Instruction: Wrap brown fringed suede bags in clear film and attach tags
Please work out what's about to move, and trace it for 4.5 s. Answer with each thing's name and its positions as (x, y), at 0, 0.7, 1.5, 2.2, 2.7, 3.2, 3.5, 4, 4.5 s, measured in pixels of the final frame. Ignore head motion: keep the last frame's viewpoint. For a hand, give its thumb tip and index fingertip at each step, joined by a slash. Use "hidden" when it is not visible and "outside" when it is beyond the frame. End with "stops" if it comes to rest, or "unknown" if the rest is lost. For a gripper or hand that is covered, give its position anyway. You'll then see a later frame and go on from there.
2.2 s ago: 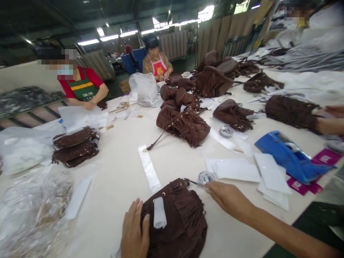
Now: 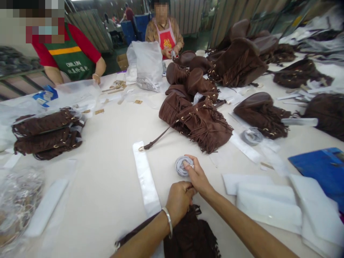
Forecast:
brown fringed suede bag: (180, 238) (174, 231) (173, 230) (165, 240) outside outside outside outside outside
coiled strap wrapped in film: (184, 166) (168, 179) hidden hidden hidden hidden hidden hidden hidden
left hand: (195, 189)/(198, 193) (169, 216)/(173, 216) (164, 214)/(167, 217) (163, 210)/(165, 213) outside/(131, 245) outside outside outside outside
right hand: (186, 162)/(186, 156) (171, 180)/(168, 167) (170, 209)/(167, 213) (173, 230)/(162, 215) (170, 240)/(159, 216) outside outside outside/(167, 235) outside/(171, 234)

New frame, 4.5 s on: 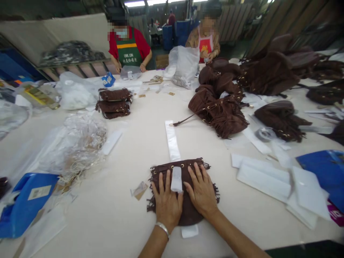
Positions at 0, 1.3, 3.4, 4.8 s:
brown fringed suede bag: (182, 192) (179, 192) (184, 177) (180, 174)
white foam pad: (263, 179) (263, 179) (243, 167) (180, 187)
left hand: (180, 190)/(176, 174) (186, 232)/(188, 220) (205, 241)/(207, 226) (173, 196)/(175, 187)
right hand: (188, 183)/(189, 168) (176, 161)/(177, 157) (269, 186)/(270, 181) (191, 195)/(192, 194)

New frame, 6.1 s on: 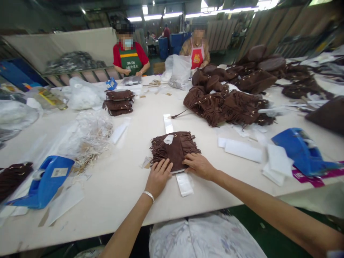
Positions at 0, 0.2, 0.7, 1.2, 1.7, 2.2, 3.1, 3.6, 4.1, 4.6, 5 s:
brown fringed suede bag: (174, 150) (175, 150) (173, 151) (172, 151) (178, 148) (182, 148) (175, 149) (173, 150) stops
white foam pad: (179, 171) (174, 172) (174, 171) (190, 168) stops
left hand: (171, 174)/(174, 164) (160, 175)/(162, 168) (155, 168)/(158, 162) (158, 168)/(162, 161) (184, 161)/(186, 149) (185, 161)/(189, 150) (180, 161)/(185, 149) (185, 161)/(180, 150) (184, 160)/(185, 147) (183, 160)/(186, 147) (183, 161)/(180, 148)
right hand: (185, 171)/(184, 164) (186, 170)/(184, 165) (186, 169)/(183, 165) (186, 169)/(184, 164) (206, 169)/(199, 162) (204, 167)/(198, 160) (181, 141)/(177, 134) (179, 142)/(175, 132) (192, 155)/(191, 146) (194, 164)/(187, 157) (187, 144)/(182, 134)

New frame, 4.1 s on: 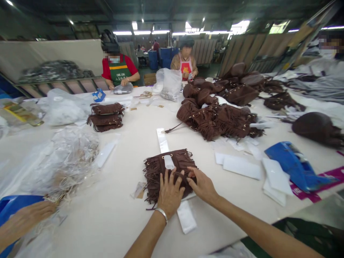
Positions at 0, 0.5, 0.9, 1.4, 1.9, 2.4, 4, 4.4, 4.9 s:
left hand: (183, 187)/(184, 172) (182, 187)/(185, 171) (183, 187)/(177, 171) (181, 187)/(170, 172) stops
right hand: (192, 180)/(190, 169) (195, 190)/(186, 182) (185, 168)/(179, 157) (175, 174)/(168, 169) (182, 179)/(168, 169) (177, 174)/(167, 167) unknown

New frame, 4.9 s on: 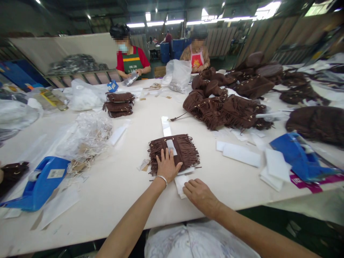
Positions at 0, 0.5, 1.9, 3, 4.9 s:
right hand: (186, 193)/(187, 194) (186, 190)/(187, 194) (186, 194)/(190, 197) (170, 145)/(172, 145) (168, 125)/(166, 122)

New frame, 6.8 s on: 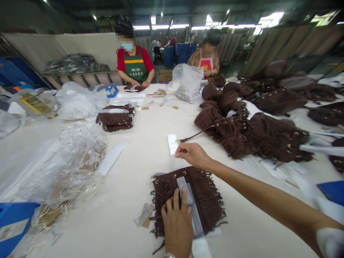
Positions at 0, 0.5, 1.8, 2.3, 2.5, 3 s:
clear film strip: (177, 159) (183, 190) (184, 188) stops
left hand: (188, 207)/(186, 189) (189, 210)/(186, 197) (187, 209)/(182, 192) (187, 209)/(182, 192) (187, 210)/(185, 199) (188, 210)/(184, 203)
right hand: (176, 155)/(178, 155) (189, 200)/(186, 200) (190, 209)/(187, 206) (190, 211)/(189, 208) (189, 211)/(187, 207) (189, 210)/(187, 206)

